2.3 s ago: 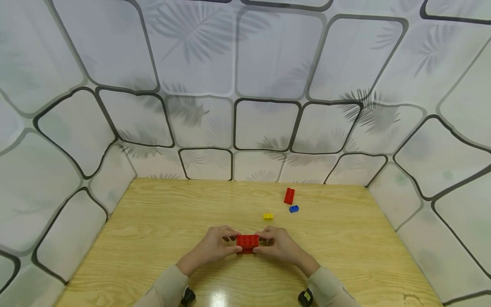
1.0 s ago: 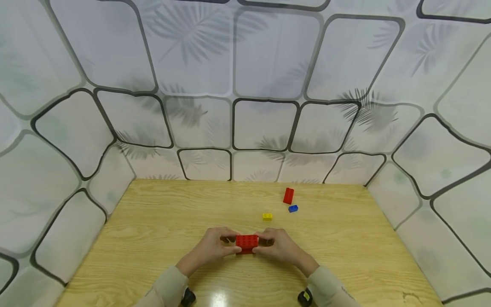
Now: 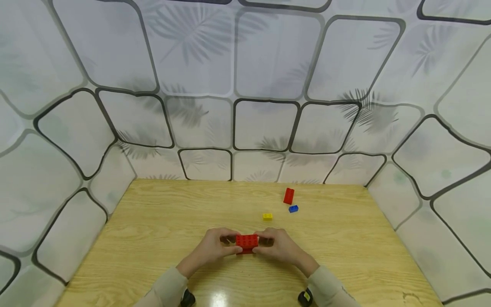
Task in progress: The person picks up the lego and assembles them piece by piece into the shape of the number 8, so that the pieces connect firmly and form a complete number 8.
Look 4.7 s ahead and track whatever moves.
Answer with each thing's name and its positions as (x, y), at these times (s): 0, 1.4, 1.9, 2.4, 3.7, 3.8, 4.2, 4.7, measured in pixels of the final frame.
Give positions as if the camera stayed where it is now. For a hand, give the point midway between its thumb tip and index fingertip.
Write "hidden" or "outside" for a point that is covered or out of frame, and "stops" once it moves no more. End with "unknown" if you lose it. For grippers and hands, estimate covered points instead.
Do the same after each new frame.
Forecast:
small yellow lego brick: (268, 217) (268, 217) (267, 216) (267, 215) (253, 223) (251, 225) (243, 233) (240, 236)
right hand: (252, 242) (268, 218) (267, 219) (266, 217) (252, 224) (250, 226) (243, 234) (241, 237)

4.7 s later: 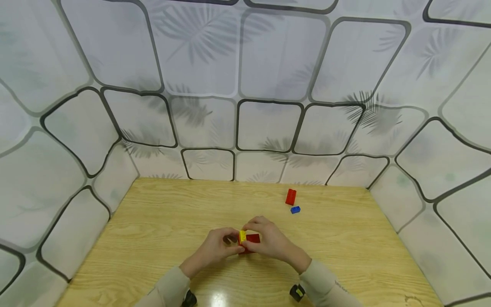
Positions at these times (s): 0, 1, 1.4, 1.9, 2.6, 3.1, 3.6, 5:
right hand: (243, 237) (241, 237) (242, 237) (242, 238) (245, 235) (256, 229) (261, 227) (283, 216)

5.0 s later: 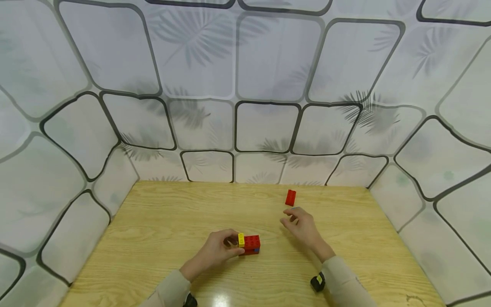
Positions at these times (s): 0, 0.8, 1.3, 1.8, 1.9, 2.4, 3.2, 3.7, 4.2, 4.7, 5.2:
small blue lego brick: (295, 210) (295, 210) (295, 210) (296, 210) (296, 210) (296, 209) (292, 212) (283, 217) (279, 219) (276, 221) (271, 226)
right hand: (283, 216) (295, 209) (296, 209) (296, 210) (296, 210) (296, 211) (291, 212) (281, 218) (278, 220) (274, 222) (269, 227)

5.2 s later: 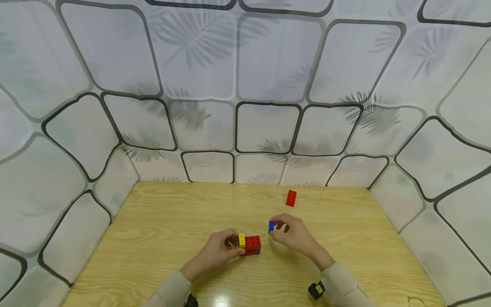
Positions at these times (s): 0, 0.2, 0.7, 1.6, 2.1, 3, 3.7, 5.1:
small blue lego brick: (272, 227) (269, 229) (264, 234) (261, 237) stops
right hand: (270, 227) (267, 231) (262, 235) (260, 237) (256, 239) stops

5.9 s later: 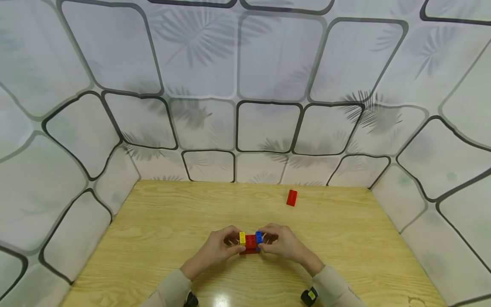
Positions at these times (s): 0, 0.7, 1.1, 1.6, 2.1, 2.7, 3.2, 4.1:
right hand: (257, 239) (269, 231) (280, 215) (287, 206) (291, 203) stops

